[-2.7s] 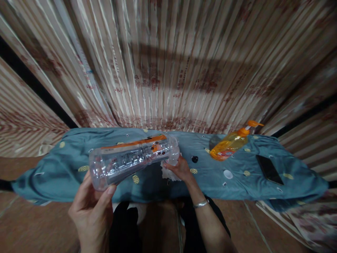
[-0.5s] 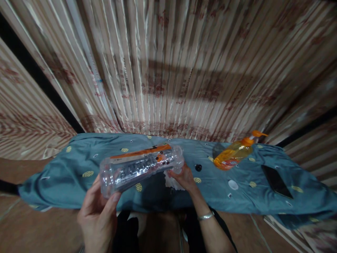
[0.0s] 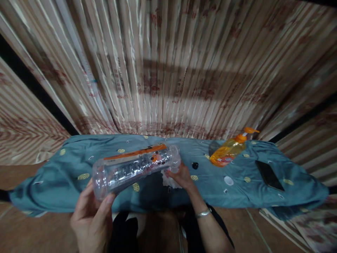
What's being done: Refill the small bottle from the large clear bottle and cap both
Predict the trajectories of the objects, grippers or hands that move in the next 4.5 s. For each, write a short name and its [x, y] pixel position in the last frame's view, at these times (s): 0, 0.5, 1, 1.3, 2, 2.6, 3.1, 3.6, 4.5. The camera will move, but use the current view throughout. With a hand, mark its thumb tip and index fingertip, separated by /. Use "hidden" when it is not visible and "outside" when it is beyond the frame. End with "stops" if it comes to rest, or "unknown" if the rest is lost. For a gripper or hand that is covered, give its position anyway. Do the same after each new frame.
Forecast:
left hand: [109, 190]/[100, 177] [111, 190]/[98, 180] [114, 191]/[100, 182] [115, 192]/[101, 182] [115, 193]/[100, 183] stops

